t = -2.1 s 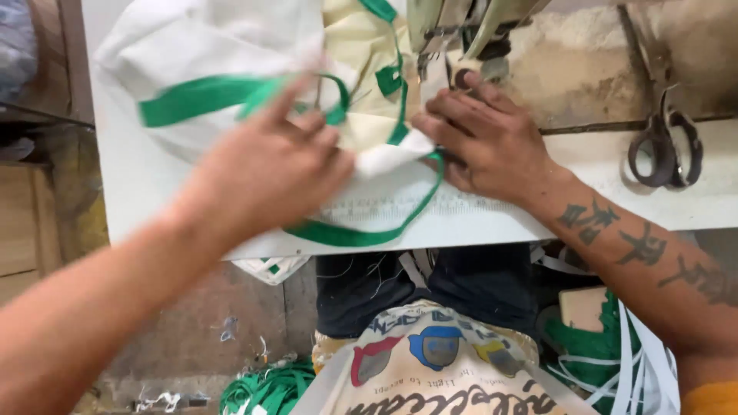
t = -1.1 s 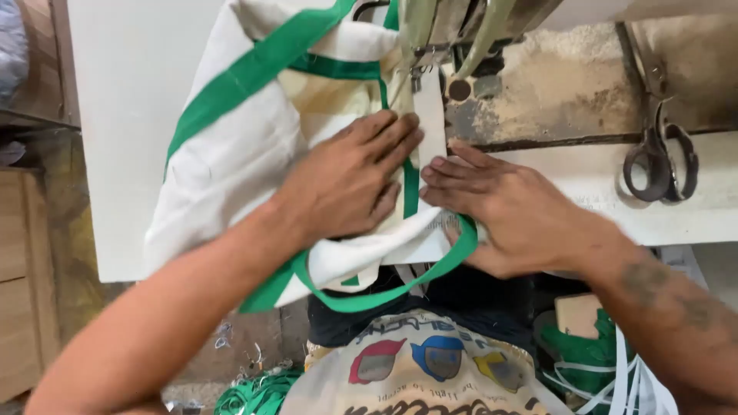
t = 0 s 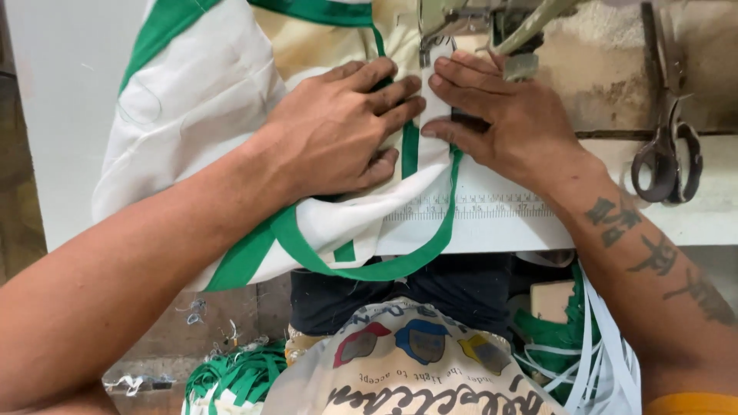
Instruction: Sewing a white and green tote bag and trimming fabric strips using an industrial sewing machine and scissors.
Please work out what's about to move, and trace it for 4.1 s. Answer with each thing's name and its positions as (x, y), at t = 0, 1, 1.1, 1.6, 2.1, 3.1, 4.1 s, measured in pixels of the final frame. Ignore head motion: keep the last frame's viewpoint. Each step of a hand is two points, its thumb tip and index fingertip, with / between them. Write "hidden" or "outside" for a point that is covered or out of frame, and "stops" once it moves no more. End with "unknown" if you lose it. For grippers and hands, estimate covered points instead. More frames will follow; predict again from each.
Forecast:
white tote bag with green handles: (277, 127) (319, 155) (319, 170) (290, 165) (323, 206) (319, 170) (328, 151)
left hand: (400, 155)/(423, 96) (386, 400)/(323, 273) (296, 382)/(138, 247) (49, 311)/(80, 274) (430, 169)/(437, 107) (396, 166)/(425, 120) (405, 144)/(432, 83)
right hand: (435, 132)/(432, 81) (492, 179)/(478, 171) (496, 197)/(454, 192) (430, 198)/(418, 180) (447, 220)/(437, 199) (415, 168)/(424, 92) (436, 144)/(428, 68)

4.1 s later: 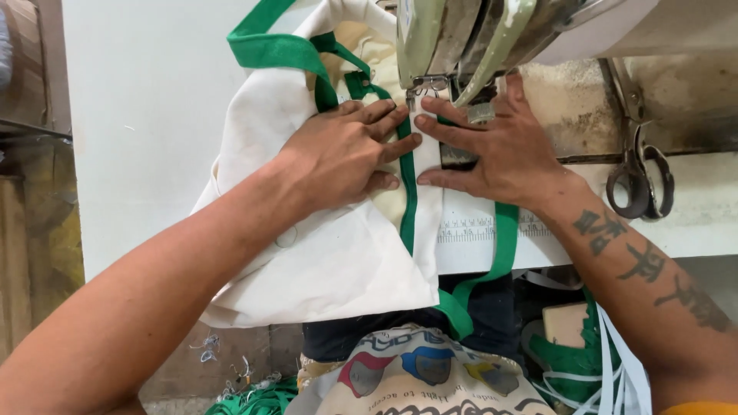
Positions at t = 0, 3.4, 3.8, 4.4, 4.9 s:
white tote bag with green handles: (334, 190) (291, 262) (296, 267) (288, 318) outside
left hand: (402, 181)/(422, 128) (338, 204)/(288, 123) (336, 219)/(349, 120) (278, 223)/(255, 205) (172, 269)/(97, 305)
right hand: (429, 179)/(416, 118) (603, 307)/(568, 293) (384, 168)/(354, 153) (405, 178)/(393, 185) (387, 387)/(362, 365)

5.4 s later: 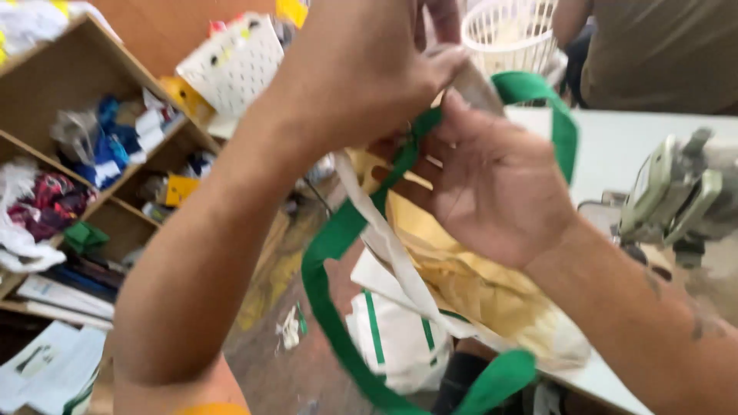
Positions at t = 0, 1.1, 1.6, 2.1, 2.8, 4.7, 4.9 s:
white tote bag with green handles: (461, 254) (487, 212) (503, 177) (474, 190) (456, 201) (180, 388) (234, 378)
left hand: (450, 48)/(433, 38) (447, 87)/(443, 77) outside unknown
right hand: (445, 116)/(426, 94) (468, 98)/(462, 73) (474, 102)/(492, 128) (486, 258)/(491, 271) (494, 242)/(502, 226) (495, 240)/(496, 229) (495, 243)/(500, 240)

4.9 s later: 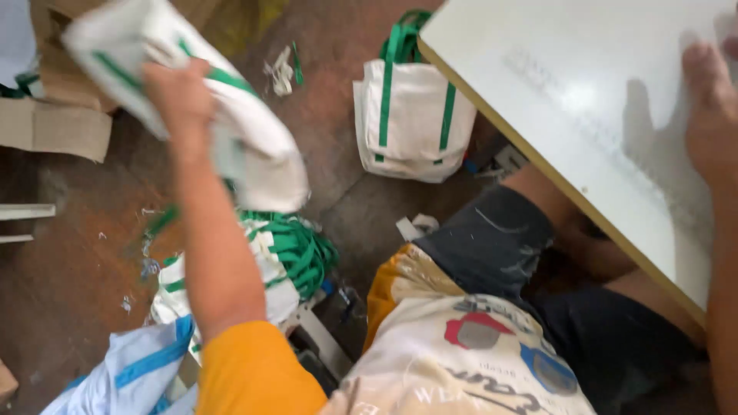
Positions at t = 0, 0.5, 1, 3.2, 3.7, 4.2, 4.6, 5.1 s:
white tote bag with green handles: (208, 110) (373, 42) (416, 108) stops
left hand: (195, 59)/(182, 54) (372, 76)/(394, 97) (412, 153)/(406, 168) unknown
right hand: (705, 38)/(700, 35) (653, 71)/(641, 109) (517, 107)/(546, 6) outside outside outside outside outside

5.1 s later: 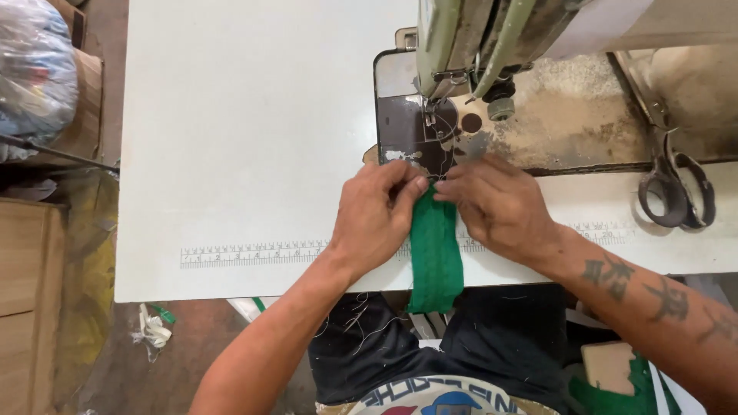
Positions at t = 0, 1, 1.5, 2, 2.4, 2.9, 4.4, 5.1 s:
green zipper strip: (435, 248) (417, 267) (407, 238) (407, 229) (413, 225) (423, 231) (429, 224) (429, 216)
left hand: (423, 182)/(422, 192) (436, 218)/(424, 189) (429, 252)/(421, 209) (433, 238)/(419, 172) (442, 242)/(422, 176) (440, 248)/(432, 180) (447, 235)/(429, 175) (431, 171)/(425, 143)
right hand: (446, 192)/(436, 193) (438, 186)/(429, 180) (425, 148)/(442, 122) (521, 115)/(537, 121) (467, 111)/(483, 98) (451, 148)/(425, 138) (491, 159)/(440, 143) (476, 150)/(448, 120)

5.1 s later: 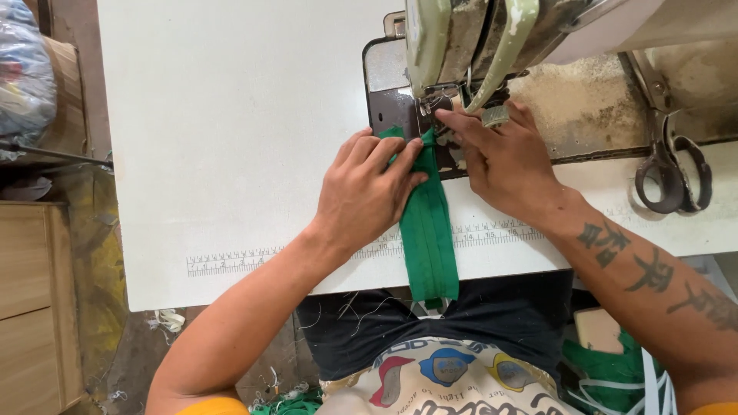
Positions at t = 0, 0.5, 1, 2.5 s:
green zipper strip: (426, 217) (433, 218) (438, 209) (428, 213)
left hand: (425, 170)/(418, 142) (436, 188)/(417, 137) (441, 177)/(414, 118) (435, 184)/(419, 123)
right hand: (471, 141)/(441, 113) (475, 145)/(430, 130) (472, 147)/(430, 125) (737, 135)/outside

